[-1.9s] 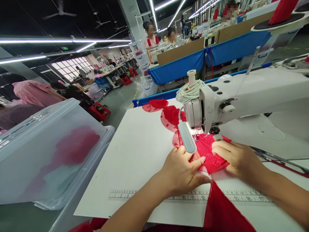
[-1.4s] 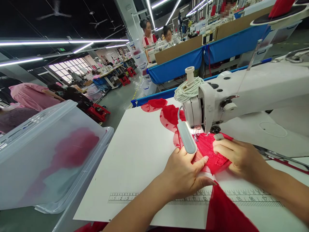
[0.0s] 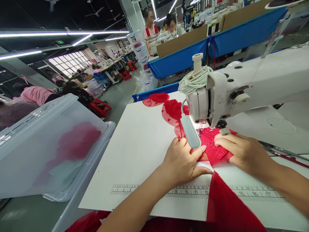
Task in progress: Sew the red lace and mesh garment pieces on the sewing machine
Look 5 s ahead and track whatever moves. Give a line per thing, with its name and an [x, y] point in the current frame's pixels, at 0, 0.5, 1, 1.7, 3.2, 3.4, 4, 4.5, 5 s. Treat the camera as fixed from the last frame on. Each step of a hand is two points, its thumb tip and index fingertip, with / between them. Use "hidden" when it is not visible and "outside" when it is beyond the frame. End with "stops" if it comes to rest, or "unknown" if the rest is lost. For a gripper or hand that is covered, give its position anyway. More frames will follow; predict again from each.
red lace and mesh piece: [210, 146] [211, 146] [212, 145] [213, 146] [208, 141] [207, 142] [207, 136] [207, 141] [209, 141]
red lace and mesh piece: [228, 208] [228, 208] [228, 208] [228, 208] [228, 208] [228, 208] [233, 197] [227, 198] [227, 198]
left hand: [215, 175]/[204, 146] [218, 178]/[207, 146] [218, 177]/[207, 147] [220, 178]/[208, 148] [216, 176]/[205, 150] [193, 149]/[196, 155] [206, 147]/[203, 150] [209, 158]/[202, 158] [232, 187]/[207, 153]

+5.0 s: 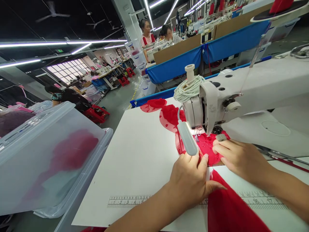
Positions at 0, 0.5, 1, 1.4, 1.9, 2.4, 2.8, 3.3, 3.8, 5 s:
red lace and mesh piece: [208, 147] [205, 145] [204, 142] [203, 139] [204, 139] [202, 138] [202, 136] [200, 136] [181, 132] [175, 148]
red lace and mesh piece: [229, 208] [229, 208] [229, 204] [227, 202] [228, 201] [227, 202] [227, 201] [227, 200] [225, 198] [230, 226]
left hand: [232, 195]/[206, 159] [228, 192]/[203, 152] [228, 191]/[200, 151] [228, 188]/[202, 149] [230, 192]/[202, 153] [229, 186]/[202, 150] [225, 182]/[201, 147] [222, 178]/[200, 149] [214, 166]/[195, 154] [177, 148]/[183, 148]
right hand: [226, 150]/[217, 155] [224, 148]/[218, 152] [224, 145]/[214, 147] [215, 155]/[204, 154] [216, 154]/[206, 154] [213, 152]/[205, 152] [213, 150]/[205, 152] [213, 149]/[203, 150] [213, 149]/[211, 157] [191, 159]/[193, 154]

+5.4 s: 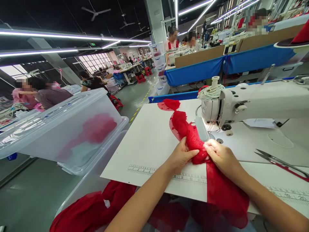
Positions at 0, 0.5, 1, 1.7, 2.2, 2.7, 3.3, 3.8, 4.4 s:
red lace and mesh piece: [189, 137] [188, 137] [185, 136] [185, 136] [186, 133] [187, 133] [188, 129] [193, 128] [193, 130]
left hand: [205, 151]/[197, 140] [187, 136]/[186, 138] [197, 143]/[198, 146] [181, 130]/[184, 131] [187, 134]/[185, 131] [188, 133]/[185, 130] [190, 130]/[189, 130] [191, 135]/[191, 136] [195, 137]/[195, 137]
right hand: [204, 145]/[206, 152] [210, 145]/[207, 145] [202, 147]/[203, 149] [199, 156]/[199, 164] [200, 157]/[199, 165] [200, 157]/[199, 166] [202, 160]/[198, 166] stops

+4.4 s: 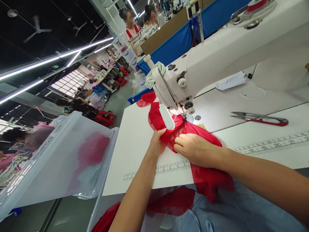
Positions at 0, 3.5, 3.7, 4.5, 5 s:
red lace and mesh piece: [161, 122] [164, 110] stops
red lace and mesh piece: [210, 171] [208, 154] [208, 154] [208, 150] [207, 150]
left hand: [167, 128]/[169, 127] outside/[39, 220] outside/[100, 231] [210, 163]/[205, 156] [197, 178]/[209, 172]

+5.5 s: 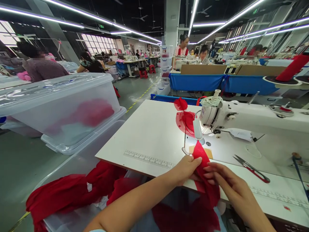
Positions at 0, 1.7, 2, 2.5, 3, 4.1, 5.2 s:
red lace and mesh piece: [205, 171] [210, 175] [208, 179] [207, 179] [209, 179] [210, 180] [211, 177]
left hand: [209, 156]/[206, 171] [199, 161]/[204, 155] [206, 161]/[203, 164] [194, 146]/[196, 149] [196, 150]/[198, 145] [205, 159]/[199, 142] [205, 156]/[193, 153]
right hand: [218, 168]/[212, 164] [229, 165]/[226, 160] [205, 149]/[197, 150] [207, 152]/[199, 146] [209, 151]/[200, 146] [206, 150]/[200, 145] [209, 152]/[200, 148]

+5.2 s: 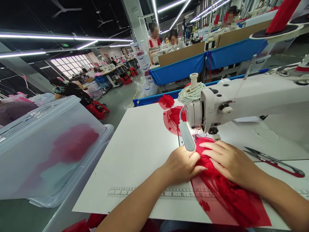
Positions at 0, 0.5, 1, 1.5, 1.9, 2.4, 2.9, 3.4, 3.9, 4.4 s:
red lace and mesh piece: [226, 188] [228, 189] [228, 186] [225, 182] [225, 181] [226, 183] [223, 180] stops
left hand: [209, 169]/[194, 163] [213, 181]/[200, 154] [212, 177]/[201, 150] [212, 178]/[200, 150] [213, 177]/[200, 156] [215, 186]/[202, 155] [210, 176]/[200, 150] [210, 173]/[198, 160] [216, 185]/[201, 154] [215, 182]/[200, 153]
right hand: [213, 157]/[201, 154] [220, 155]/[205, 152] [219, 151]/[205, 149] [219, 151]/[201, 148] [223, 157]/[209, 162] [223, 158]/[213, 162] [222, 155]/[209, 157] [223, 154]/[202, 153] [224, 156]/[206, 159] [224, 156]/[207, 159]

